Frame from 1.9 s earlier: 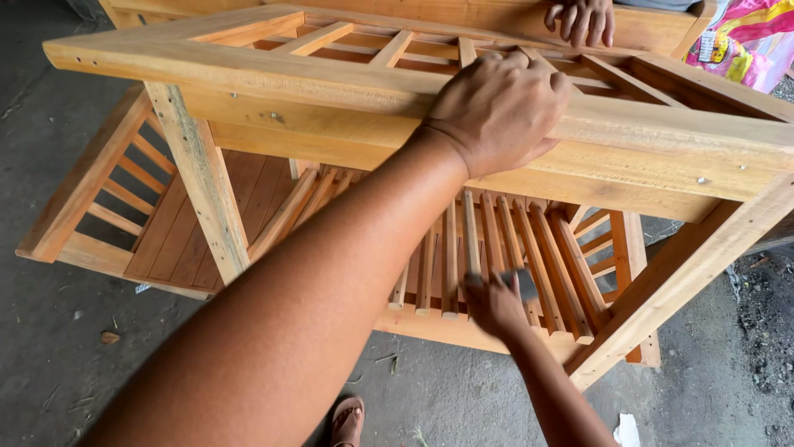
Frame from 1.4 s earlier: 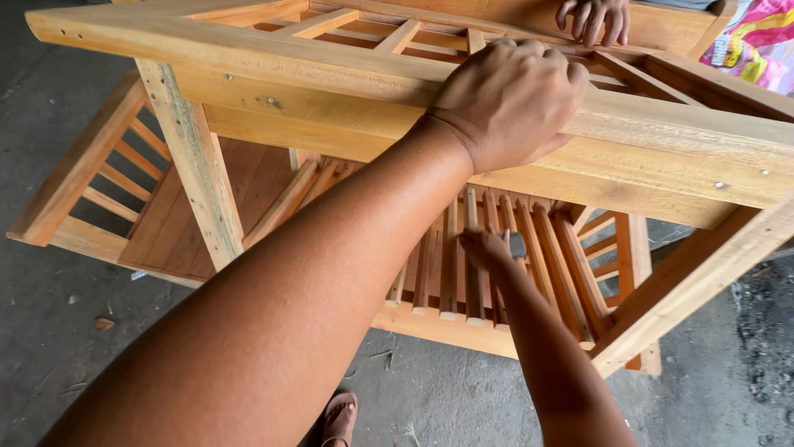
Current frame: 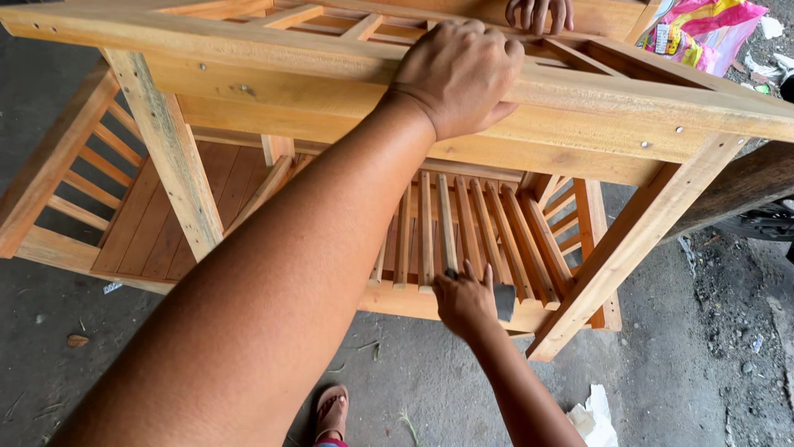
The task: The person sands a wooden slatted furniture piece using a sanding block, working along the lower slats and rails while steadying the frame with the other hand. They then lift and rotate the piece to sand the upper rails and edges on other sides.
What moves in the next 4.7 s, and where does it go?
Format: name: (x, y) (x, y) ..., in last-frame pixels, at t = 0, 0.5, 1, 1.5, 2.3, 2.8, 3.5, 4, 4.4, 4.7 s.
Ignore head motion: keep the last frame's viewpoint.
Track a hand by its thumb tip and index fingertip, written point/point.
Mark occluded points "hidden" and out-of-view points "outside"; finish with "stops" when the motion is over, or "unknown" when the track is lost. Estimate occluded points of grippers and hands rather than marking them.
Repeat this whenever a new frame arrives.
dark folded sandpaper: (496, 298) (497, 292) (496, 303) (511, 267) (457, 276) (474, 251) (467, 253) (487, 289) (484, 241) (497, 311)
right hand: (435, 277)/(433, 275) (437, 273)/(432, 279) (490, 287)/(475, 281) (519, 254)/(517, 237) (438, 273)/(465, 249) (484, 269)/(473, 246) (438, 249)/(438, 240) (438, 286)/(436, 286) (441, 238)/(425, 222) (455, 305)/(430, 286)

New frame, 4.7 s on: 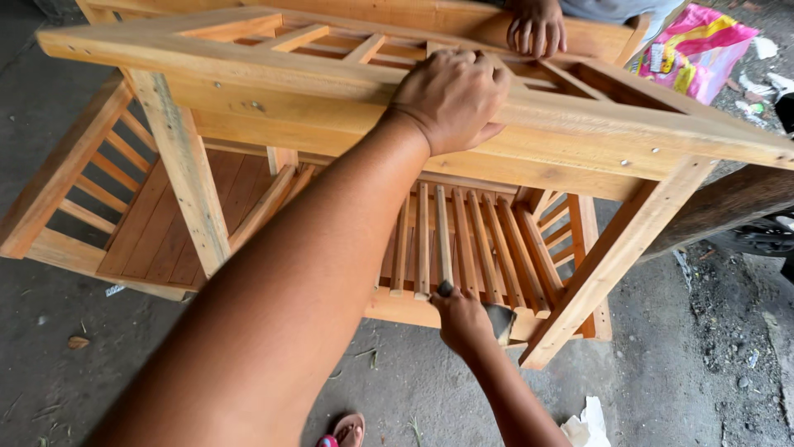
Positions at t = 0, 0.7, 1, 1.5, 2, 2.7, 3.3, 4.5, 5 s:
dark folded sandpaper: (494, 318) (498, 297) (494, 281) (491, 290) (489, 262) (489, 304) (491, 294) (494, 266) (496, 315)
left hand: (497, 124)/(489, 76) (497, 110)/(485, 112) (514, 138)/(476, 105) (499, 135)/(466, 98) (504, 141)/(473, 100) (506, 143)/(476, 103) (503, 144)/(475, 104) (509, 143)/(481, 103) (503, 141)/(480, 97)
right hand: (453, 311)/(429, 292) (466, 290)/(462, 283) (460, 275)/(451, 269) (453, 281)/(438, 273) (450, 250)/(435, 251) (453, 290)/(442, 282) (459, 277)/(439, 268) (447, 254)/(436, 249) (457, 302)/(440, 292)

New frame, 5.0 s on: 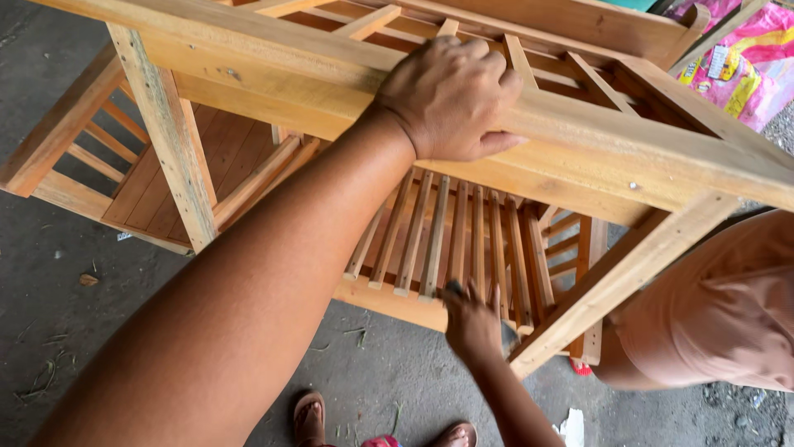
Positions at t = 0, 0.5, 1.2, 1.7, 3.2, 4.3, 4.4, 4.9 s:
dark folded sandpaper: (490, 319) (493, 309) (485, 316) (492, 248) (499, 280) (509, 290) (508, 260) (511, 296)
left hand: (516, 141)/(496, 87) (511, 135)/(486, 83) (507, 138)/(481, 88) (504, 144)/(475, 91) (502, 138)/(479, 87) (502, 148)/(478, 95) stops
right hand: (452, 299)/(436, 286) (458, 304)/(440, 297) (448, 296)/(436, 285) (452, 229)/(447, 226) (467, 270)/(455, 264) (475, 272)/(458, 262) (476, 243)/(457, 236) (471, 265)/(456, 262)

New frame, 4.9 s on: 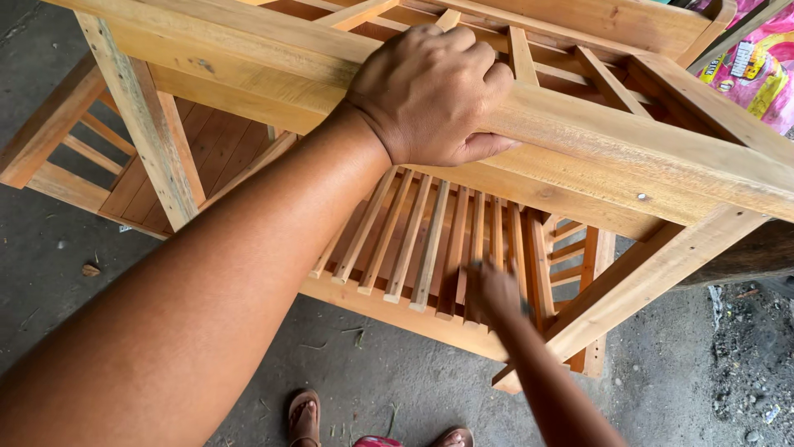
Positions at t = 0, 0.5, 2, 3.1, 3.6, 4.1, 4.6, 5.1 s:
dark folded sandpaper: (511, 300) (508, 325) (515, 342) (508, 334) (507, 278) (527, 315) (532, 321) (519, 314)
left hand: (509, 145)/(479, 89) (508, 141)/(479, 84) (506, 128)/(479, 73) (495, 137)/(462, 80) (481, 133)/(452, 81) (491, 131)/(461, 77) (498, 141)/(467, 87) (505, 136)/(470, 82)
right hand: (470, 267)/(455, 263) (471, 300)/(457, 294) (474, 312)/(459, 299) (472, 311)/(454, 297) (467, 260)/(452, 249) (523, 339)/(510, 312) (484, 287)/(478, 295) (487, 314)/(478, 314)

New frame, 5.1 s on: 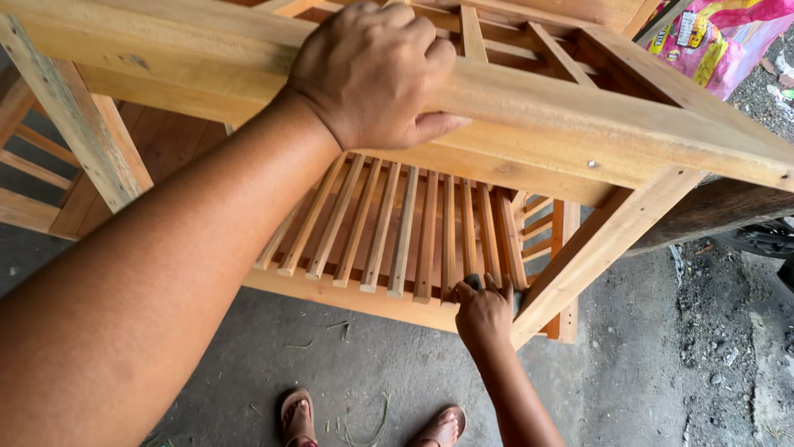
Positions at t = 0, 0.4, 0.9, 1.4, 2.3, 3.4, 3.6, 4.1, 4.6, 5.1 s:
dark folded sandpaper: (494, 291) (498, 245) (499, 249) (508, 298) (501, 291) (499, 297) (498, 277) (503, 323) (503, 286) (497, 250)
left hand: (459, 116)/(419, 63) (455, 123)/(420, 65) (458, 120)/(423, 66) (469, 125)/(431, 67) (456, 120)/(420, 62) (552, 146)/(521, 90) (563, 136)/(537, 79) (557, 137)/(533, 87) (567, 137)/(541, 78) (575, 137)/(552, 81)
right hand: (464, 294)/(455, 295) (452, 234)/(457, 243) (461, 231)/(463, 239) (460, 273)/(459, 264) (452, 276)/(457, 283) (449, 280)/(450, 280) (455, 250)/(454, 250) (460, 291)/(445, 296) (453, 262)/(458, 259) (453, 228)/(456, 236)

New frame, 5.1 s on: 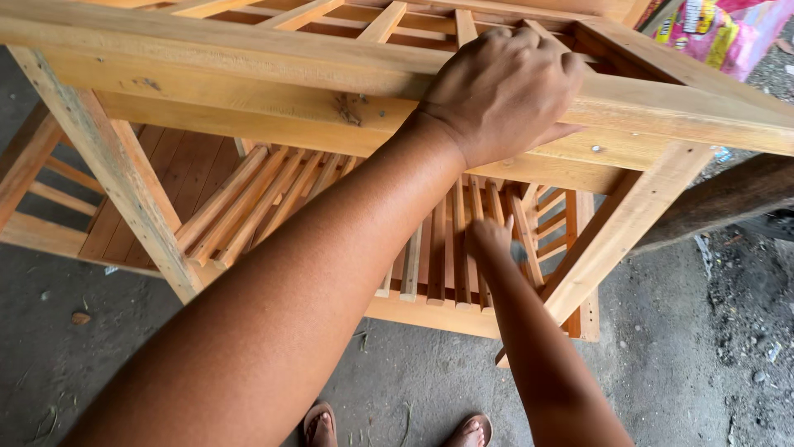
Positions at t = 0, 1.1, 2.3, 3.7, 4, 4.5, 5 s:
dark folded sandpaper: (511, 251) hidden (507, 241) (548, 228) (550, 201) (513, 220) (511, 280)
left hand: (577, 130)/(549, 76) (578, 124)/(549, 82) (560, 136)/(536, 81) (537, 238)/(533, 201) (574, 206)/(578, 194) (497, 227)/(503, 219) (504, 279)/(492, 278)
right hand: (464, 232)/(468, 239) (504, 324)/(489, 312) (459, 221)/(460, 230) (567, 203)/(572, 193) (578, 208)/(572, 197) (580, 203)/(638, 178) (577, 210)/(633, 182)

